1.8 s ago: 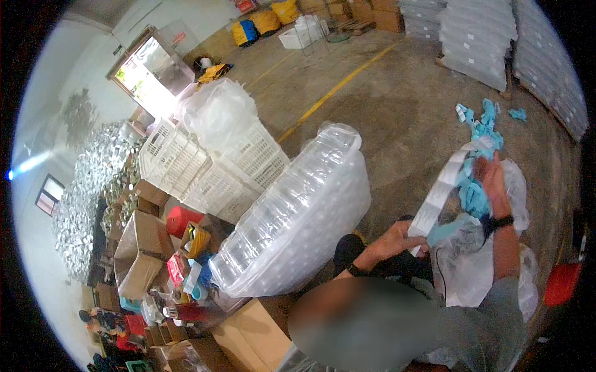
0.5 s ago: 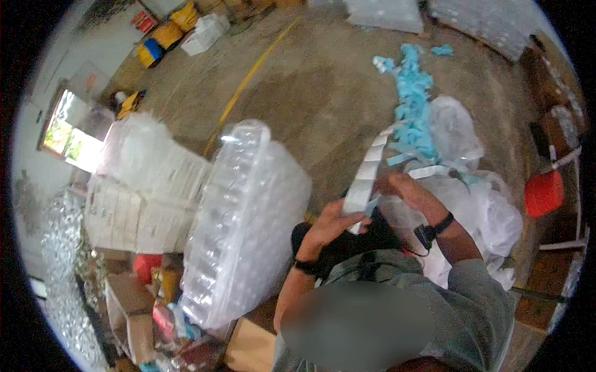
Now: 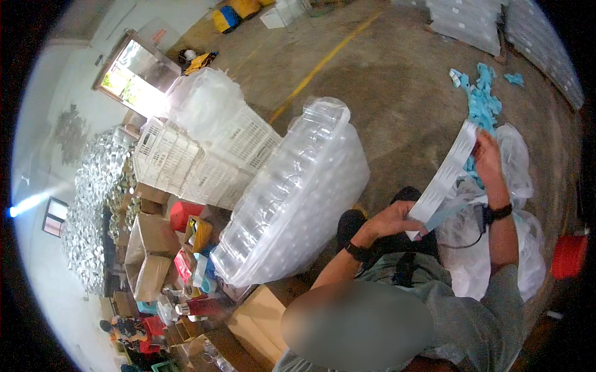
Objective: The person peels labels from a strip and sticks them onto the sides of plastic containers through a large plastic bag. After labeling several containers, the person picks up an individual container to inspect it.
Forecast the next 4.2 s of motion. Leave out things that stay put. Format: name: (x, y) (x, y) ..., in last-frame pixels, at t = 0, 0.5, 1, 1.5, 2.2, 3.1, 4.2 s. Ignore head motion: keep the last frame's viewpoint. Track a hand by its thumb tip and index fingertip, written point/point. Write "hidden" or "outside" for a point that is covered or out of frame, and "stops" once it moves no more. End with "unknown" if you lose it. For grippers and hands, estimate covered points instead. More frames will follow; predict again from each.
strip of white labels on blue backing: (445, 179) (432, 180) (444, 177) (435, 179) (454, 180) (417, 192) (403, 186)
left hand: (423, 227)/(428, 219) (422, 211)/(425, 206) (422, 224)/(427, 216) (419, 219)/(423, 212) (407, 229)/(413, 222) (412, 188)/(412, 183) (399, 183)/(393, 183)
right hand: (479, 128)/(470, 129) (452, 178)/(442, 180) (477, 127)/(470, 126) (467, 163)/(456, 162) (499, 118)/(491, 116) (425, 218)/(423, 204) (408, 215)/(415, 195)

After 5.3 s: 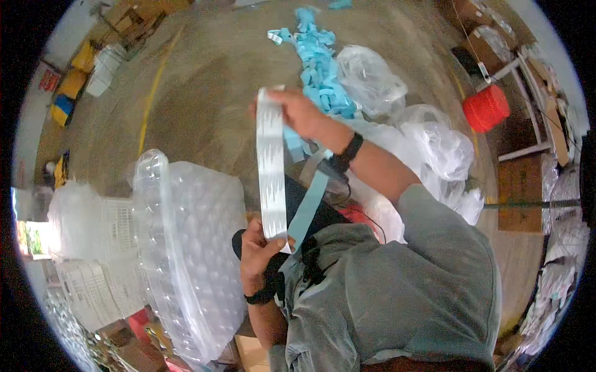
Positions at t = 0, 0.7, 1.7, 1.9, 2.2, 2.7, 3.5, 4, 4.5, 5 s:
strip of white labels on blue backing: (271, 172) (258, 225) (253, 237) (266, 217) (267, 266) (259, 245) (256, 269) (240, 237) (256, 202) (232, 239)
left hand: (283, 235)/(276, 220) (258, 286)/(252, 279) (263, 312)/(256, 302) (265, 304)/(259, 293) (266, 288)/(259, 278) (266, 295)/(258, 286) (250, 277)/(246, 266) (250, 279)/(240, 256) (259, 285)/(253, 270) (239, 273)/(234, 266)
right hand: (267, 90)/(255, 101) (289, 106)/(292, 103) (236, 134)/(224, 134) (257, 104)/(247, 102) (260, 240)/(234, 238) (250, 181)/(231, 183) (248, 262)/(224, 259) (220, 182)/(202, 180) (253, 80)/(240, 69) (292, 163)/(286, 155)

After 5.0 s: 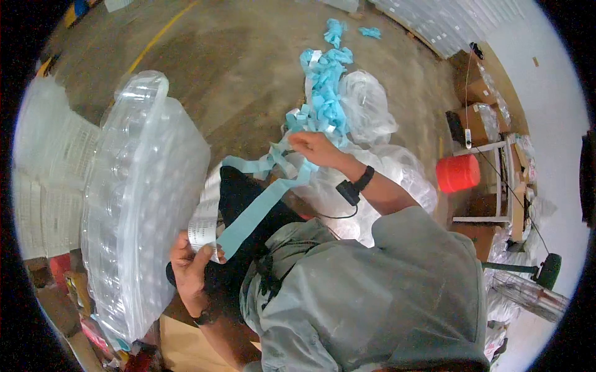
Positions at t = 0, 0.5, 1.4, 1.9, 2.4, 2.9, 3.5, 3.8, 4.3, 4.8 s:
strip of white labels on blue backing: (214, 200) (228, 197) (236, 137) (211, 189) (198, 198) (201, 197) (225, 157) (256, 134) (244, 188) (230, 183)
left hand: (210, 242)/(206, 232) (197, 241)/(191, 230) (234, 225)/(229, 203) (203, 204)/(205, 198) (192, 200)/(196, 196) (192, 197)/(197, 193) (245, 214)/(240, 202) (253, 231)/(251, 221) (250, 224)/(247, 214) (260, 227)/(257, 219)
right hand: (293, 147)/(288, 138) (292, 201)/(283, 189) (268, 49)/(253, 40) (258, 196)/(248, 173) (250, 192)/(244, 184) (247, 185)/(239, 180) (227, 107)/(217, 119) (284, 46)/(268, 47) (277, 148)/(262, 162) (219, 136)/(219, 146)

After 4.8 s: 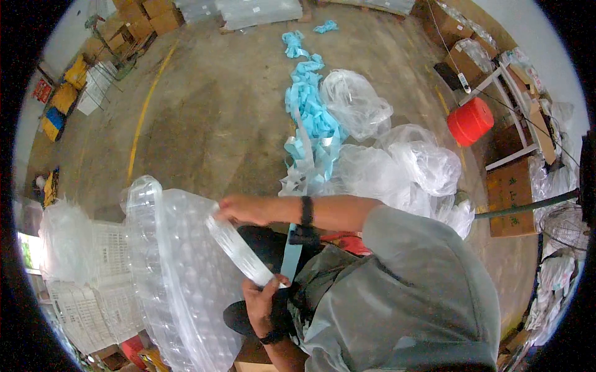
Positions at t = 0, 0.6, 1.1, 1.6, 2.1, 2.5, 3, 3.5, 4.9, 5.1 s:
strip of white labels on blue backing: (238, 249) (235, 262) (220, 222) (247, 255) (236, 263) (234, 227) (254, 251) (258, 246) (272, 212) (276, 231)
left hand: (276, 277)/(273, 269) (253, 292)/(251, 282) (279, 284)/(279, 271) (267, 276)/(269, 270) (272, 284)/(271, 274) (265, 287)/(266, 280) (236, 273)/(234, 266) (232, 279)/(230, 269) (267, 308)/(262, 296) (268, 305)/(263, 294)
right hand: (213, 215)/(219, 221) (244, 243)/(253, 257) (189, 159)/(191, 165) (258, 256)/(261, 262) (211, 231)/(218, 230) (220, 149)/(220, 155) (313, 208)/(312, 192) (307, 215)/(301, 202) (278, 87)/(272, 89) (284, 128)/(277, 137)

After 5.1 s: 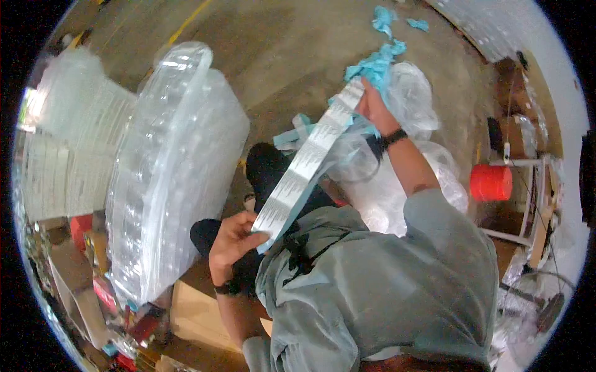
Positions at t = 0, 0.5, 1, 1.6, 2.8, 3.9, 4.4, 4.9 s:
strip of white labels on blue backing: (307, 163) (276, 192) (278, 174) (312, 107) (256, 182) (254, 219) (246, 222) (253, 226)
white printed label: hidden hidden (272, 178) (329, 105) (265, 185) (245, 225) (236, 231) (234, 234)
left hand: (266, 235)/(265, 221) (265, 221)/(265, 209) (257, 211)/(252, 185) (224, 132)/(230, 119) (211, 194)/(203, 181) (230, 226)/(220, 212) (223, 234)/(213, 224) (237, 233)/(225, 225)
right hand: (359, 78)/(347, 82) (280, 180)/(268, 163) (279, 166)/(256, 153) (335, 101)/(319, 80) (267, 182)/(254, 169) (239, 220)/(215, 210) (242, 218)/(220, 208) (234, 227)/(214, 218)

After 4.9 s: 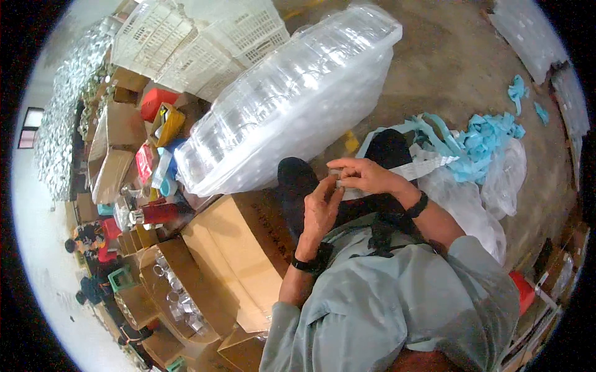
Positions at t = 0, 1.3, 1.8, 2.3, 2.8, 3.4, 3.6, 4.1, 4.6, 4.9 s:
strip of white labels on blue backing: (359, 191) (363, 190) (364, 190) (361, 191) (346, 191) (344, 181) (365, 192) (353, 193) (361, 188) (366, 186)
white printed label: (337, 187) (162, 167) (169, 167) hidden hidden hidden hidden hidden hidden hidden
white printed label: hidden (361, 191) (362, 191) (360, 192) (343, 192) (334, 182) (342, 188) (319, 193) (176, 158) (182, 150)
left hand: (340, 188)/(332, 174) (159, 176)/(148, 154) (166, 166)/(157, 147) (188, 163)/(180, 152) (305, 187)/(296, 165) (316, 184)/(308, 169) (345, 189)/(336, 176) (320, 190)/(320, 177) (175, 164)/(163, 143) (178, 154)/(168, 131)
right hand: (342, 182)/(329, 162) (354, 182)/(342, 165) (355, 182)/(343, 166) (353, 182)/(341, 166) (335, 180)/(318, 162) (345, 178)/(331, 158) (340, 183)/(326, 162) (345, 180)/(331, 162) (353, 175)/(339, 158) (358, 173)/(345, 156)

